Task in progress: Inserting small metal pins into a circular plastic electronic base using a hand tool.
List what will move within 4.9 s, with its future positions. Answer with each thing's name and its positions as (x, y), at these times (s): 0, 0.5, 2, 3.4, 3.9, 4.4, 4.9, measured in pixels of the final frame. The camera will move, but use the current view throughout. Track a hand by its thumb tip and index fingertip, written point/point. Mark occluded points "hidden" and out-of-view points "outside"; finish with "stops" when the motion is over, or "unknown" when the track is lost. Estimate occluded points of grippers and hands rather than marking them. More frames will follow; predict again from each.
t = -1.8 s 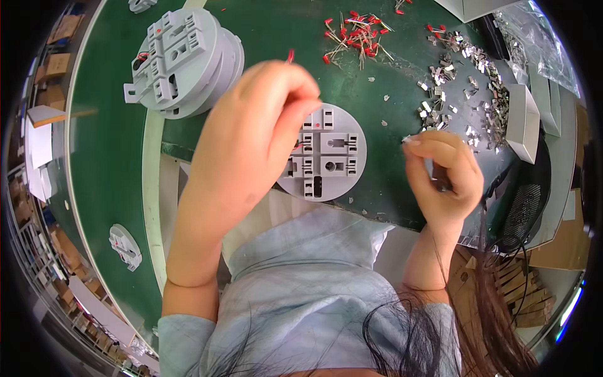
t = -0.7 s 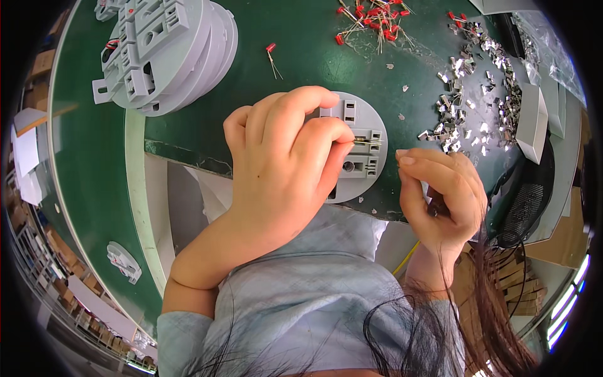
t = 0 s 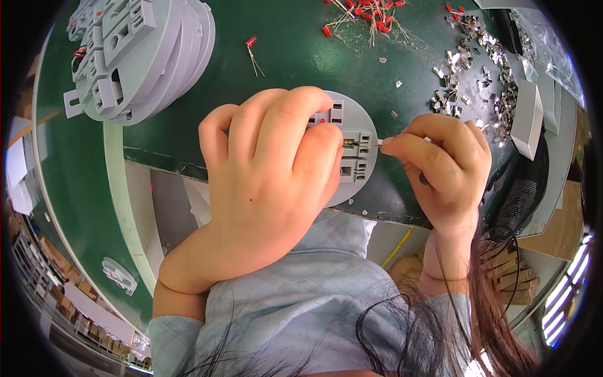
round grey plastic base: (330, 148) (326, 146) (328, 166) hidden (330, 156) stops
small dark-handled screwdriver: (425, 178) hidden (439, 175) (414, 196) (409, 193) (416, 201) (476, 131)
red LED with wire legs: (349, 143) (347, 142) (345, 156) hidden (352, 151) stops
left hand: (315, 148)/(325, 142) (310, 145)/(322, 138) (324, 160)/(329, 155) unknown
right hand: (401, 151)/(393, 140) (399, 155)/(382, 139) (419, 145)/(416, 132) (375, 168)/(383, 167) (372, 166)/(408, 173) (371, 165)/(400, 177) (383, 164)/(382, 166)

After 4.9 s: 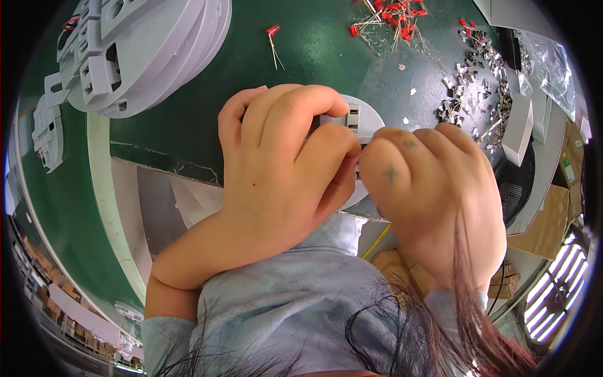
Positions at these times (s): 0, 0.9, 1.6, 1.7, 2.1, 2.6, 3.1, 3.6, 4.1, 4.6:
round grey plastic base: (343, 151) (338, 154) (338, 154) (339, 152) (341, 152) (340, 150) (338, 154) (171, 199) (61, 208) (117, 298)
round grey plastic base: (48, 134) (48, 134) (48, 134) (48, 134) (48, 134) (48, 134) (48, 134) (48, 134) (48, 134) (360, 145)
small dark-handled screwdriver: (482, 138) (419, 172) (418, 191) (413, 207) (449, 183) (398, 172) (416, 158) (443, 157) (458, 157) (468, 157)
left hand: (329, 154)/(344, 147) (331, 142)/(342, 139) (328, 146)/(342, 145) (328, 148)/(343, 147) (328, 151)/(344, 149) (333, 182)/(349, 151) (330, 214)/(356, 156) (206, 236)/(127, 209) (82, 199)/(43, 203) (359, 191)/(391, 119)
right hand: (391, 162)/(396, 164) (386, 152)/(389, 143) (389, 160)/(385, 148) (394, 167)/(386, 158) (475, 260)/(442, 228) (537, 275)/(460, 264) (552, 210)/(466, 221) (546, 258)/(513, 249) (479, 215)/(460, 197) (444, 123)/(448, 112)

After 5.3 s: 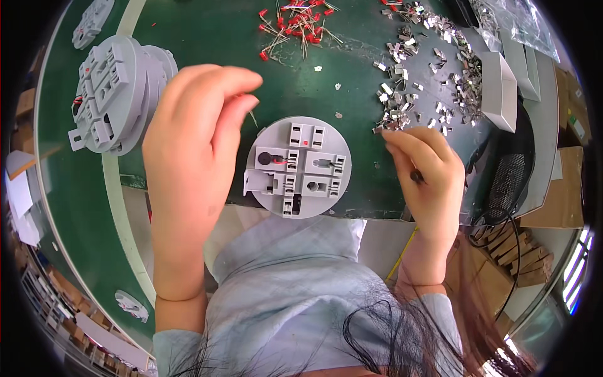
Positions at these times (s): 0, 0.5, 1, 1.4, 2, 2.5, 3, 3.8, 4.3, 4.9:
small dark-handled screwdriver: (416, 175) (408, 197) (413, 199) (417, 202) (423, 205) (433, 166) (438, 163) (395, 201) (383, 204) (385, 203)
red LED with wire legs: (251, 111) (333, 161) (323, 160) (318, 162) (322, 163) (312, 165) (314, 160) (318, 167) stops
small metal contact pin: (379, 130) (379, 162) hidden hidden hidden hidden hidden (345, 172) stops
left hand: (235, 102)/(238, 83) (315, 166)/(320, 160) (312, 170)/(311, 161) (295, 167)/(301, 156) (288, 171)/(304, 161) (282, 172)/(294, 159) (291, 159)/(299, 153) (288, 172)/(294, 165) stops
right hand: (396, 148)/(392, 134) (379, 173)/(373, 155) (365, 193)/(333, 162) (368, 195)/(338, 166) (387, 181)/(388, 159) (358, 197)/(329, 171) (359, 191)/(331, 162) (352, 178)/(354, 167) (350, 176)/(349, 166) (350, 173)/(347, 163)

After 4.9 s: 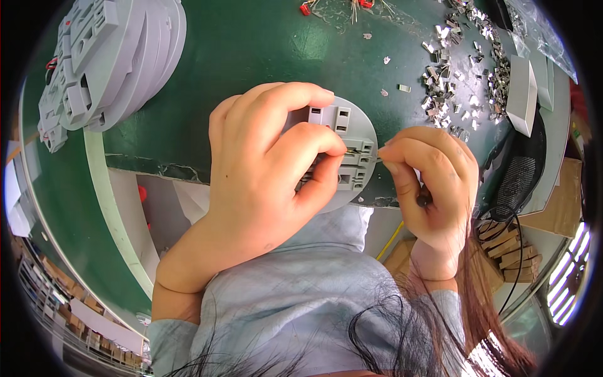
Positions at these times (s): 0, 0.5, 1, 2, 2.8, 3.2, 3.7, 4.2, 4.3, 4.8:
round grey plastic base: (328, 153) (326, 151) (325, 153) (327, 169) (324, 147) (321, 148) (319, 151) (317, 152) (315, 151) (324, 155)
small dark-handled screwdriver: (424, 198) (424, 193) (416, 195) (433, 125) (415, 190) (412, 195) (405, 210) (434, 175) (429, 177) (485, 164)
red LED with wire legs: (351, 152) (352, 151) (352, 150) (352, 146) (349, 146) (350, 147) (352, 146) (355, 146) (354, 144) (353, 134)
small metal contact pin: (379, 157) (377, 152) (370, 147) hidden hidden hidden hidden hidden hidden hidden
small metal contact pin: hidden hidden hidden (399, 87) (376, 152) (372, 157) (369, 157) (369, 157) (366, 152) hidden
left hand: (312, 152)/(327, 147) (310, 152)/(325, 148) (312, 153)/(326, 148) (315, 145)/(325, 144) (311, 151)/(323, 145) (311, 152)/(323, 146) (313, 152)/(325, 148) (315, 152)/(325, 147) (315, 149)/(326, 145) (321, 139)/(331, 136)
right hand: (386, 160)/(389, 150) (385, 156)/(389, 146) (383, 155)/(385, 147) (414, 99)/(405, 79) (377, 165)/(385, 155) (375, 165)/(381, 162) (382, 159)/(396, 180) (378, 166)/(386, 155) (374, 163)/(382, 153) (381, 174)/(380, 147)

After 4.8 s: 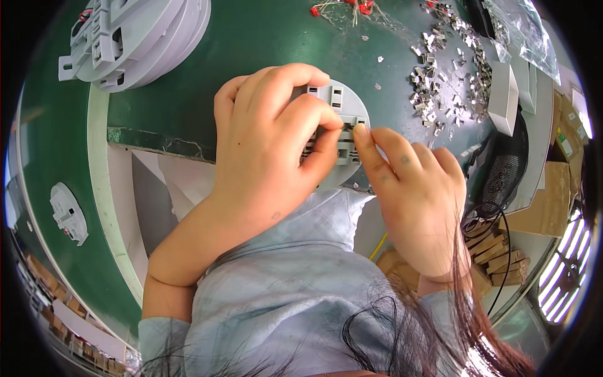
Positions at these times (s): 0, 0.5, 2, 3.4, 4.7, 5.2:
round grey plastic base: (322, 135) (333, 113) (319, 119) (79, 173) stops
round grey plastic base: (69, 214) (69, 214) (69, 214) (69, 214) (312, 108) (309, 105)
small dark-handled screwdriver: (467, 152) (401, 140) (399, 122) (457, 124) (425, 139) (421, 152)
red LED with wire legs: hidden hidden hidden hidden (351, 107) (347, 92)
left hand: (315, 131)/(326, 127) (321, 125)/(329, 120) (310, 191)/(325, 115) (312, 56)/(313, 18) (318, 96)/(330, 91) (315, 90)/(332, 83)
right hand: (371, 164)/(370, 140) (541, 219)/(464, 213) (558, 170)/(501, 176) (430, 93)/(431, 78) (394, 103)/(398, 89) (388, 117)/(393, 108)

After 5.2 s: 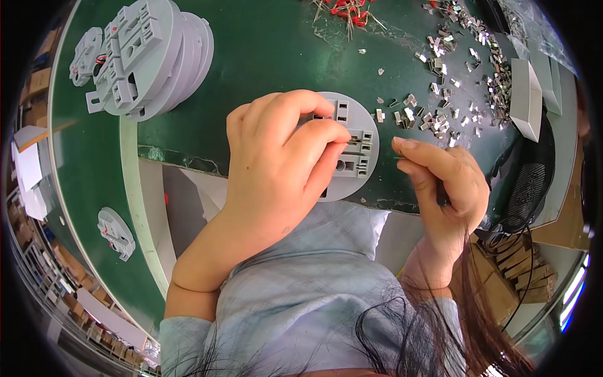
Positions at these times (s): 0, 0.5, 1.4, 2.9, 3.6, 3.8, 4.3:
round grey plastic base: (332, 146) (330, 151) (335, 164) (332, 179) (332, 180) (334, 179) (336, 175)
small dark-handled screwdriver: (443, 195) (434, 177) (399, 187) (406, 198) (401, 200) (399, 201) (387, 206)
red LED with wire legs: (355, 140) (345, 142) (346, 147) (330, 158) (328, 160) (329, 159) (333, 157)
small metal contact pin: hidden (380, 146) (361, 150) hidden hidden hidden hidden
left hand: (322, 143)/(336, 135) (318, 147)/(327, 140) (313, 158)/(323, 146) (300, 167)/(304, 157) (298, 171)/(301, 160) unknown
right hand: (405, 159)/(407, 150) (389, 152)/(397, 141) (380, 158)/(364, 139) (369, 171)/(363, 160) (358, 175)/(364, 165) (357, 177)/(362, 170) (370, 168)/(376, 178)

